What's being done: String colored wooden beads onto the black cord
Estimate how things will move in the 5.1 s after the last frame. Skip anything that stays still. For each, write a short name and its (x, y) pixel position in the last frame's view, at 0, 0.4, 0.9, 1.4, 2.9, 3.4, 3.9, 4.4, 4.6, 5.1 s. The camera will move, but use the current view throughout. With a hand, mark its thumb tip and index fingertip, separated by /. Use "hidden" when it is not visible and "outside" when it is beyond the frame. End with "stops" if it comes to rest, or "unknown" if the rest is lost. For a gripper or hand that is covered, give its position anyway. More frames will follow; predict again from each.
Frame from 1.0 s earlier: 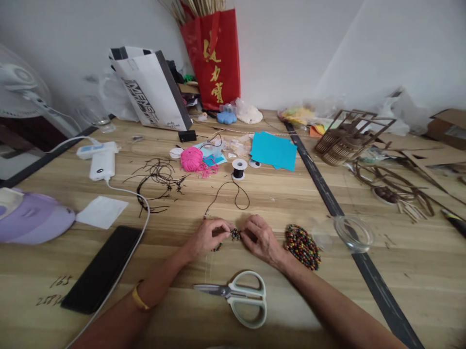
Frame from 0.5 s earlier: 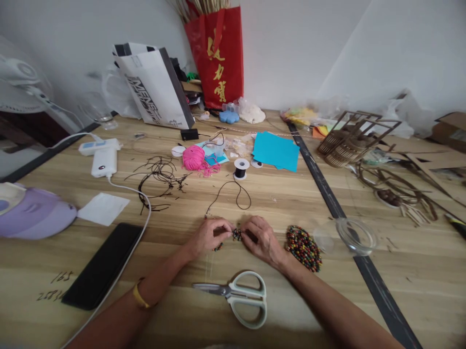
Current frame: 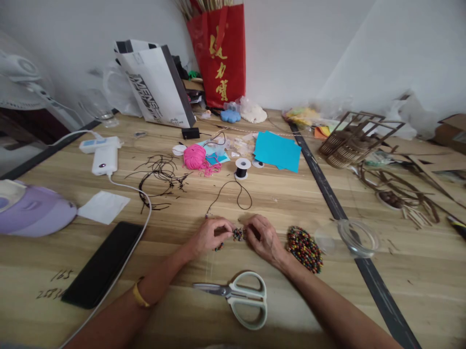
right hand: (249, 228)/(244, 229) (244, 223)/(239, 222) (238, 222)/(238, 226) (240, 228)/(239, 229) (236, 233)/(234, 233) stops

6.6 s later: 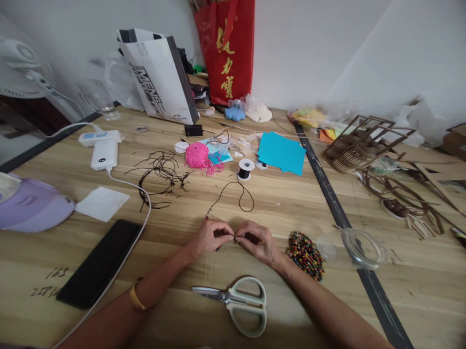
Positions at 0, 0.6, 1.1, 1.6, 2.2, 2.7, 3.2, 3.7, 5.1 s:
right hand: (237, 239)/(236, 240) (239, 236)/(237, 239) (240, 236)/(237, 238) (245, 225)/(242, 228) (251, 231)/(247, 233) (257, 239)/(253, 242) (243, 233)/(243, 235) (240, 236)/(237, 235) (238, 237)/(235, 237)

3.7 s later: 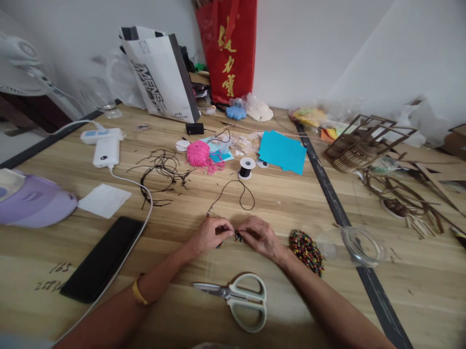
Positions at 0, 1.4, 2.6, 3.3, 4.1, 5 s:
right hand: (241, 233)/(238, 233) (239, 234)/(236, 234) (238, 236)/(238, 237) (241, 234)/(239, 235) (246, 225)/(245, 229) (250, 232)/(248, 236)

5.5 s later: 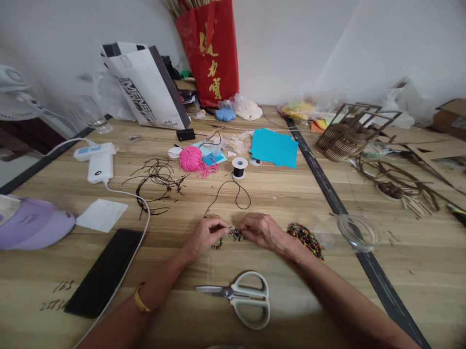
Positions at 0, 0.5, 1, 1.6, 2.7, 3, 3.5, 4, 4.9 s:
right hand: (244, 229)/(243, 233) (236, 232)/(234, 234) (236, 233)/(233, 233) (235, 234)/(232, 234) (234, 236)/(233, 237) (234, 237)/(233, 238) (237, 233)/(234, 234) (248, 229)/(245, 232) (244, 233)/(242, 236)

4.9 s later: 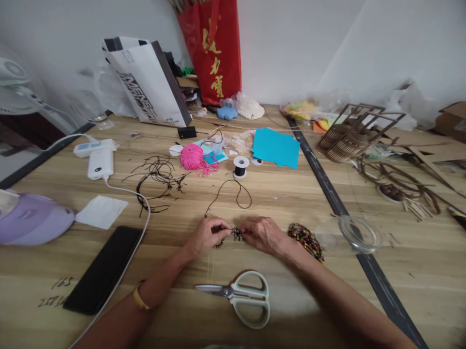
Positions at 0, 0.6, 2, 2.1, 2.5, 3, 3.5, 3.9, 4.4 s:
right hand: (245, 232)/(243, 235) (237, 231)/(235, 231) (235, 234)/(234, 234) (235, 234)/(234, 234) (234, 235)/(235, 236) (237, 233)/(236, 235) (240, 225)/(240, 229) (249, 221)/(246, 222) (244, 228)/(242, 230)

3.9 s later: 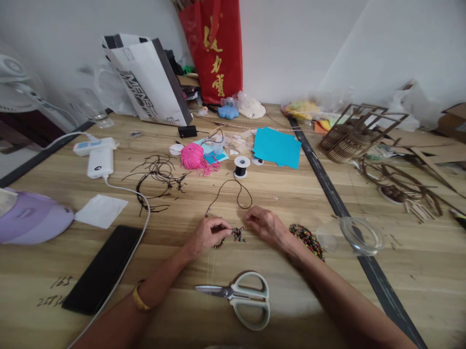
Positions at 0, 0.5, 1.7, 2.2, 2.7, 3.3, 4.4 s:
right hand: (249, 221)/(246, 222) (245, 228)/(243, 231) (241, 228)/(241, 231) (241, 227)/(242, 230) (242, 230)/(242, 233) (242, 232)/(237, 230) (293, 258)/(297, 236)

